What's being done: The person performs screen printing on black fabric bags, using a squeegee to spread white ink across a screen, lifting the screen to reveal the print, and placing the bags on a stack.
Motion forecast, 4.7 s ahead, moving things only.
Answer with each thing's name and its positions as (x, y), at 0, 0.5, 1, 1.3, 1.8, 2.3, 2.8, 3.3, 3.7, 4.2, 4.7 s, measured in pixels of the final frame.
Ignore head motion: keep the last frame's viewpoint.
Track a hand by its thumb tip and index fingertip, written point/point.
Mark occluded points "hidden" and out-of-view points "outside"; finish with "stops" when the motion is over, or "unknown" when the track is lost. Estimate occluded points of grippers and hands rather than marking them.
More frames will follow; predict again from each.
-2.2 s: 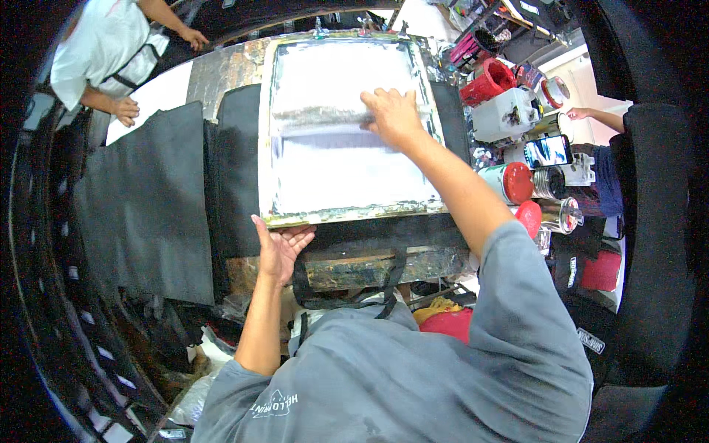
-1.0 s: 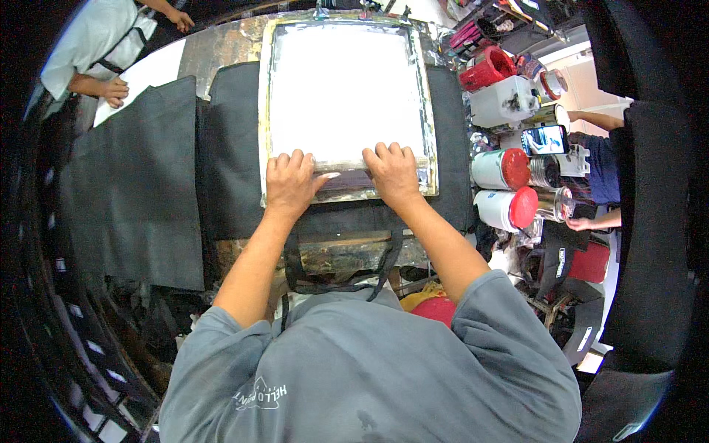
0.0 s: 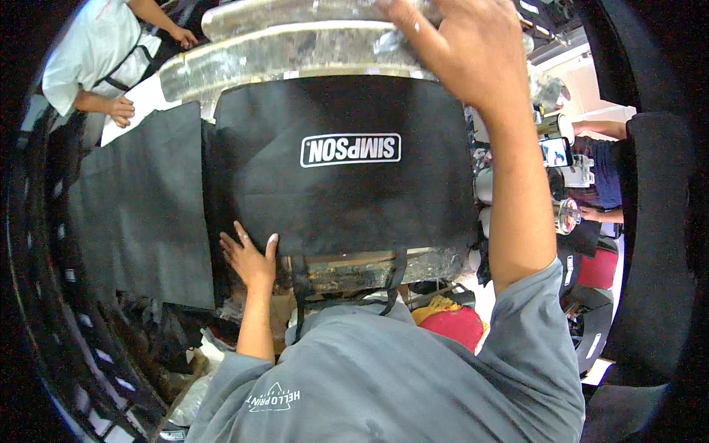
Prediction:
wooden squeegee: (332, 11) outside outside outside outside outside outside (358, 79) (363, 134) (345, 63) (377, 90)
hinged screen printing frame: (343, 50) (374, 20) (370, 21) (357, 5) (366, 15) (367, 32) (364, 17) (361, 90) (350, 123) stops
black fabric tote bag: (346, 166) (321, 164) (141, 196) (94, 171) (94, 171) (94, 171) hidden hidden hidden hidden hidden
black fabric tote bag: (142, 208) (142, 208) (142, 208) (142, 208) (217, 185) (329, 174) (348, 162) (338, 166) stops
left hand: (270, 232)/(231, 217) (178, 188)/(157, 163) (57, 262)/(44, 275) (227, 226)/(202, 212) (315, 187)/(314, 184) (375, 211)/(363, 164) (400, 203)/(388, 157) (196, 200)/(245, 135) (252, 218)/(293, 223) (301, 230)/(291, 242) (309, 224)/(297, 237)
right hand: (377, 2)/(432, 17) outside outside outside outside outside/(428, 1) outside (379, 95)/(399, 58) (390, 141)/(388, 125) (374, 72)/(370, 60) (397, 118)/(407, 105)

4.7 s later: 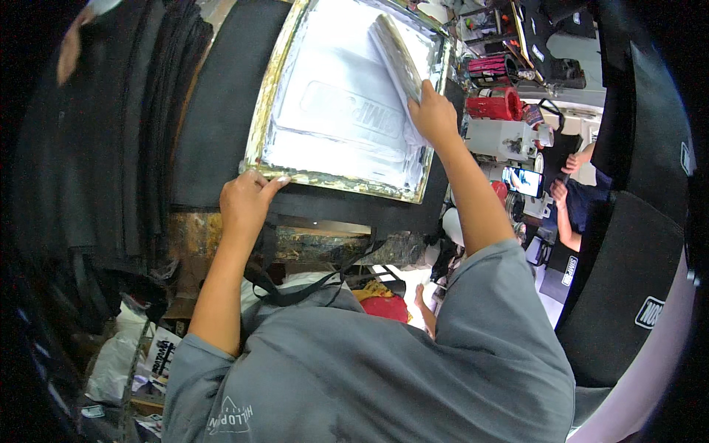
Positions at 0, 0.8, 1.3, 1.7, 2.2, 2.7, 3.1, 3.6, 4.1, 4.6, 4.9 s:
wooden squeegee: (403, 66) (390, 101) (382, 38) (358, 51) (351, 90) (323, 79) (366, 102) (388, 63) (347, 162) (361, 103) (378, 52)
left hand: (285, 180)/(263, 192) (286, 177)/(264, 186) (278, 186)/(257, 199) (273, 186)/(256, 198) (279, 187)/(260, 199) (278, 191)/(259, 202) (274, 192)/(254, 204) (336, 96)/(325, 47) (305, 168)/(312, 144) (309, 102)/(318, 83) (335, 40)/(343, 23)
right hand: (411, 101)/(425, 94) (376, 113)/(392, 114) (396, 68)/(400, 55) (385, 76)/(383, 60) (391, 100)/(382, 82) (340, 62)/(322, 64) (378, 89)/(362, 91) (408, 81)/(396, 61) (379, 170)/(364, 154) (401, 119)/(397, 106) (409, 76)/(411, 60)

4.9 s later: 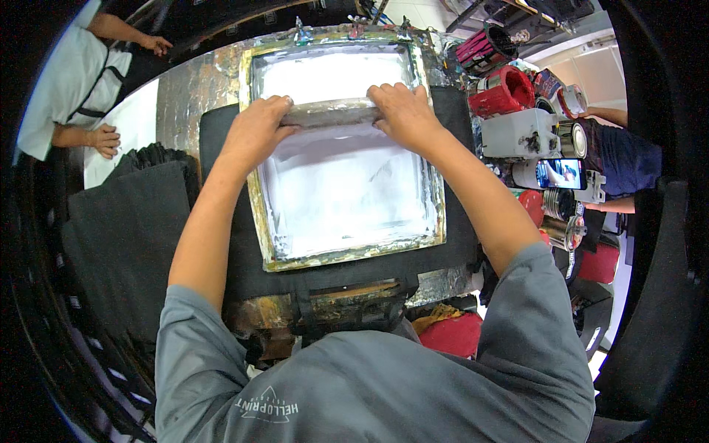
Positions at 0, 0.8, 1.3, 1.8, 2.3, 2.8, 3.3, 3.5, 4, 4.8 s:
wooden squeegee: (335, 111) (338, 167) (346, 213) (353, 243) (358, 89) outside (369, 5) outside (322, 27) (354, 27)
hinged screen printing frame: (341, 146) (341, 146) (341, 146) (343, 151) (351, 105) (365, 34) (376, 44) (353, 27) (343, 58) (357, 77)
black fabric tote bag: (338, 194) (338, 194) (338, 194) (338, 194) (343, 191) (327, 215) (153, 234) (95, 257) stops
black fabric tote bag: (127, 260) (127, 260) (127, 260) (127, 260) (127, 260) (127, 260) (127, 260) (127, 260) (139, 287) (349, 223)
left hand: (288, 125)/(285, 105) (304, 183)/(288, 166) (308, 249)/(266, 215) (280, 273)/(248, 249) (267, 270)/(233, 254) (208, 272)/(189, 240) (86, 325)/(82, 318) (237, 315)/(217, 305) (202, 260)/(189, 259) (379, 240)/(366, 196)
right hand: (382, 114)/(374, 97) (388, 165)/(381, 158) (383, 216)/(377, 202) (380, 256)/(379, 230) (384, 105)/(449, 69) (395, 6)/outside (418, 20)/outside (417, 16)/outside (395, 45)/(457, 5) (365, 14)/(451, 30)

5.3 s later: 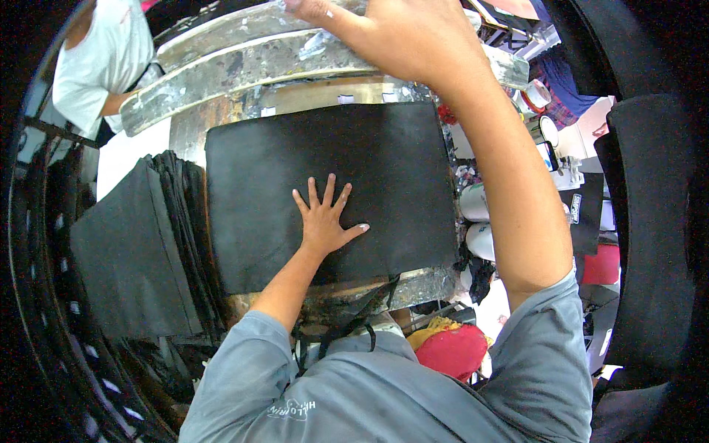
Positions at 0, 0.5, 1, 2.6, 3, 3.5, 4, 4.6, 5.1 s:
wooden squeegee: (299, 17) (318, 142) (332, 210) (330, 210) (333, 220) (283, 46) (303, 9) (320, 22) (297, 32)
hinged screen printing frame: (316, 58) (324, 158) (326, 162) (325, 163) (324, 156) (288, 88) (323, 46) (331, 60) (311, 72)
black fabric tote bag: (332, 194) (320, 231) (320, 231) (320, 231) (320, 231) (324, 198) (300, 212) (130, 220) (130, 220)
left hand: (365, 228)/(348, 185) (170, 267)/(231, 222) (231, 259)/(270, 249) (296, 244)/(256, 212) (257, 250)/(224, 227) (256, 257)/(213, 250) (199, 202)/(191, 196) (159, 296)/(153, 294) (192, 269)/(190, 269)
right hand: outside/(367, 15) (353, 160)/(357, 121) (364, 211)/(359, 191) (358, 217)/(358, 201) (341, 226)/(364, 199) (307, 19)/(379, 45) (335, 12)/outside (351, 21)/(388, 4) (326, 33)/(370, 5)

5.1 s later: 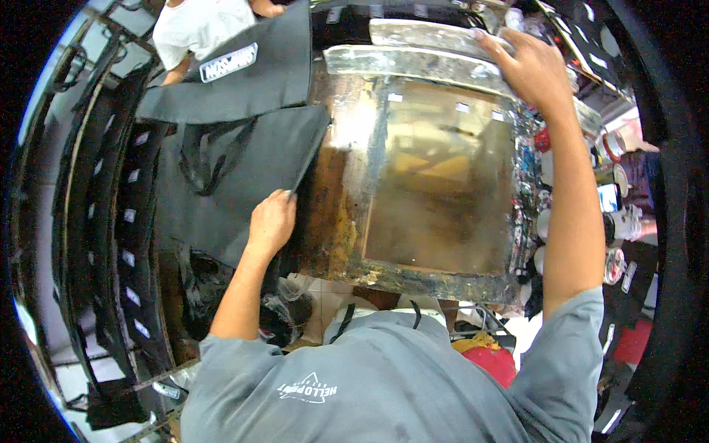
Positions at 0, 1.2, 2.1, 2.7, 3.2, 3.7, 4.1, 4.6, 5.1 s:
wooden squeegee: (454, 39) (468, 37) (457, 38) (451, 150) (437, 148) (442, 121) (437, 150) (432, 190) (439, 198)
hinged screen printing frame: (454, 72) (467, 71) (457, 75) (442, 144) (441, 148) (444, 149) (444, 149) (444, 149) (451, 145)
black fabric tote bag: (238, 177) hidden (432, 182) stops
right hand: (479, 46)/(504, 35) (479, 26)/(509, 50) (475, 39)/(503, 45) (475, 179)/(479, 149) (462, 159)/(463, 140) (462, 136)/(462, 118) (461, 158)/(459, 151) (457, 201)/(456, 195) (446, 210)/(467, 192)

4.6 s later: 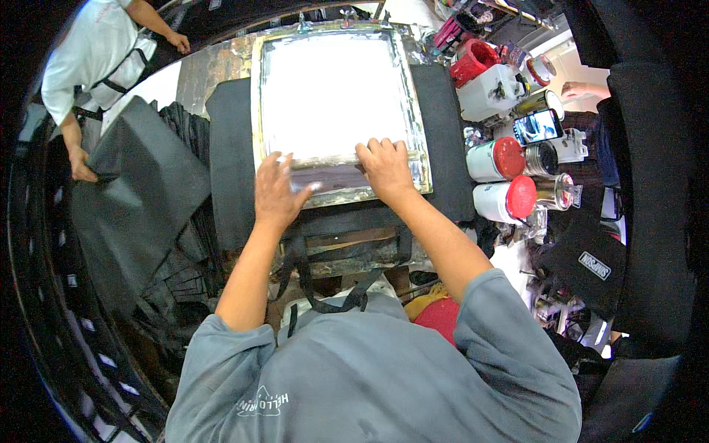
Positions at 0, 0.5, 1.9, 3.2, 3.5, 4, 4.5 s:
wooden squeegee: (335, 159) (338, 170) outside (331, 5) outside outside (332, 82)
hinged screen printing frame: (336, 111) (338, 107) (331, 33) (333, 45) (331, 32) (330, 26) (326, 91)
black fabric tote bag: (138, 199) (138, 199) hidden (299, 167) (315, 162) (338, 156) (332, 164)
left hand: (310, 185)/(285, 162) (262, 205)/(237, 187) (138, 238)/(132, 235) (365, 205)/(342, 169) unknown
right hand: (366, 164)/(363, 158) (350, 182)/(370, 155) outside outside outside outside (362, 90)/(379, 60)

